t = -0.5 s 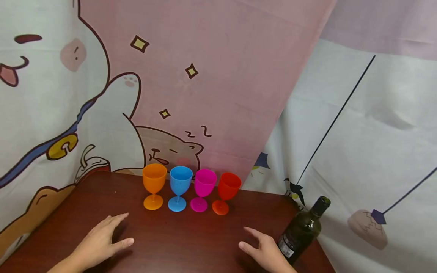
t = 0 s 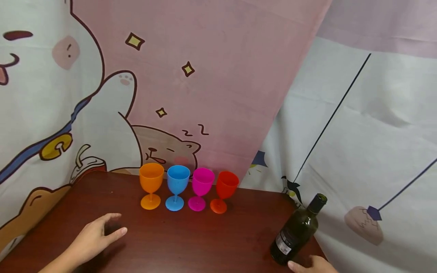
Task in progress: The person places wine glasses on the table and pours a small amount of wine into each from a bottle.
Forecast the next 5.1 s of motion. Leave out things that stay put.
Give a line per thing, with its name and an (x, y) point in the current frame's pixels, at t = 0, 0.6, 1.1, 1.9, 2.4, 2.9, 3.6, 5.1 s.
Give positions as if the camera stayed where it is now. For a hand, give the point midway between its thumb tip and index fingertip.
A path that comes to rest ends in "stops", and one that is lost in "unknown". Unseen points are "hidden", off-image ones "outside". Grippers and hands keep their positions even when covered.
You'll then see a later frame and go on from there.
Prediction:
orange plastic goblet: (152, 183) (152, 183) (152, 183) (150, 183) (145, 189) (169, 209) (182, 215) (181, 214)
dark green wine bottle: (298, 230) (298, 230) (299, 229) (297, 228) (288, 223) (266, 211) (239, 208) (241, 203)
left hand: (128, 222) (138, 192) (152, 174) (155, 174) (150, 181) (174, 200) (189, 207) (190, 207)
right hand: (300, 260) (293, 231) (294, 231) (293, 227) (287, 223) (269, 215) (249, 211) (250, 203)

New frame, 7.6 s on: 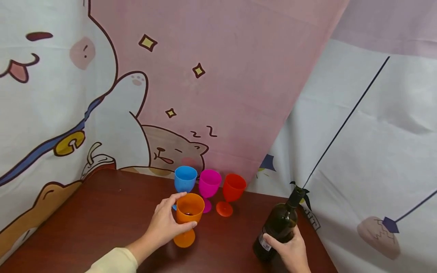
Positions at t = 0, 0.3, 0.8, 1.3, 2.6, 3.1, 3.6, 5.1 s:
orange plastic goblet: (188, 215) (188, 215) (166, 207) (156, 186) stops
blue plastic goblet: (184, 184) (184, 184) (184, 184) (184, 184) (185, 185) (185, 192) (184, 210) (186, 215)
dark green wine bottle: (279, 224) (280, 225) (280, 225) (280, 223) (279, 225) (279, 224) (279, 225) (245, 201)
left hand: (196, 209) (195, 207) (172, 199) (159, 177) (191, 173) (192, 182) (193, 199) (194, 203)
right hand: (277, 224) (280, 224) (281, 223) (279, 222) (278, 223) (278, 223) (277, 221) (248, 201)

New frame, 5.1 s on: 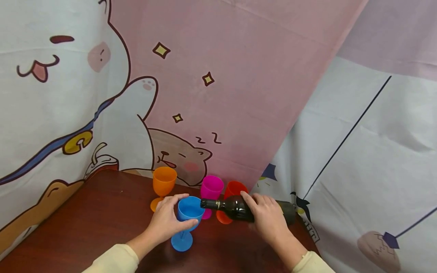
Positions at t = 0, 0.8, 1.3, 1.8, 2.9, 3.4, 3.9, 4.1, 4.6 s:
blue plastic goblet: (188, 219) (189, 219) (190, 219) (189, 219) (189, 219) (189, 217) (189, 204) (188, 200) (188, 194)
dark green wine bottle: (247, 209) (247, 206) (247, 206) (229, 210) (285, 233) stops
left hand: (197, 208) (198, 209) (198, 209) (198, 209) (198, 209) (197, 207) (192, 197) (190, 194) (189, 190)
right hand: (250, 208) (249, 205) (250, 206) (237, 213) (285, 229) (285, 231) stops

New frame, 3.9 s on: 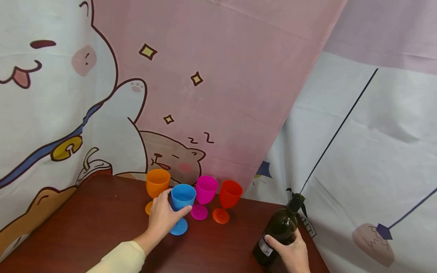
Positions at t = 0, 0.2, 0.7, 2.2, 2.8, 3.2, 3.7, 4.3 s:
blue plastic goblet: (182, 206) (181, 201) (180, 195) stops
magenta plastic goblet: (204, 194) (204, 194) (204, 194) (206, 193) (208, 195) (200, 224) (193, 229) (192, 230)
dark green wine bottle: (279, 230) (279, 230) (279, 230) (279, 231) (278, 230) (279, 231) (257, 225) (252, 215)
left hand: (185, 198) (184, 195) (182, 191) (212, 185) (213, 188) (209, 214) (203, 220) (203, 220)
right hand: (279, 228) (279, 228) (279, 230) (278, 230) (279, 230) (278, 228) (261, 226) (255, 216)

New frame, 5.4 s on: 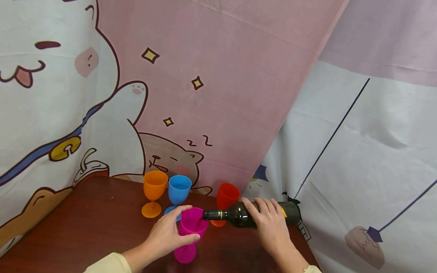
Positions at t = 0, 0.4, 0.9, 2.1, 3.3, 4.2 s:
magenta plastic goblet: (191, 231) (191, 231) (192, 231) (192, 231) (193, 224) (209, 201)
dark green wine bottle: (251, 215) (251, 213) (250, 211) (286, 228) (287, 233) (287, 233)
left hand: (201, 222) (201, 222) (201, 221) (201, 222) (201, 215) (213, 193)
right hand: (254, 206) (254, 205) (253, 207) (286, 224) (291, 228) (289, 229)

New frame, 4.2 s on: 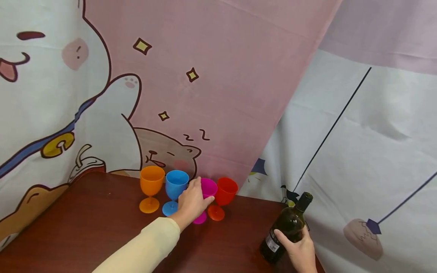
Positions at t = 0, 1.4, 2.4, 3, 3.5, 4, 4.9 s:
red plastic goblet: (224, 196) (227, 194) (193, 222) (190, 223) stops
dark green wine bottle: (286, 228) (286, 228) (286, 227) (266, 217) (246, 211) (250, 207) (247, 205)
left hand: (211, 188) (234, 185) (202, 213) (199, 212) stops
right hand: (289, 224) (288, 224) (289, 223) (268, 217) (248, 211) (249, 207) (246, 205)

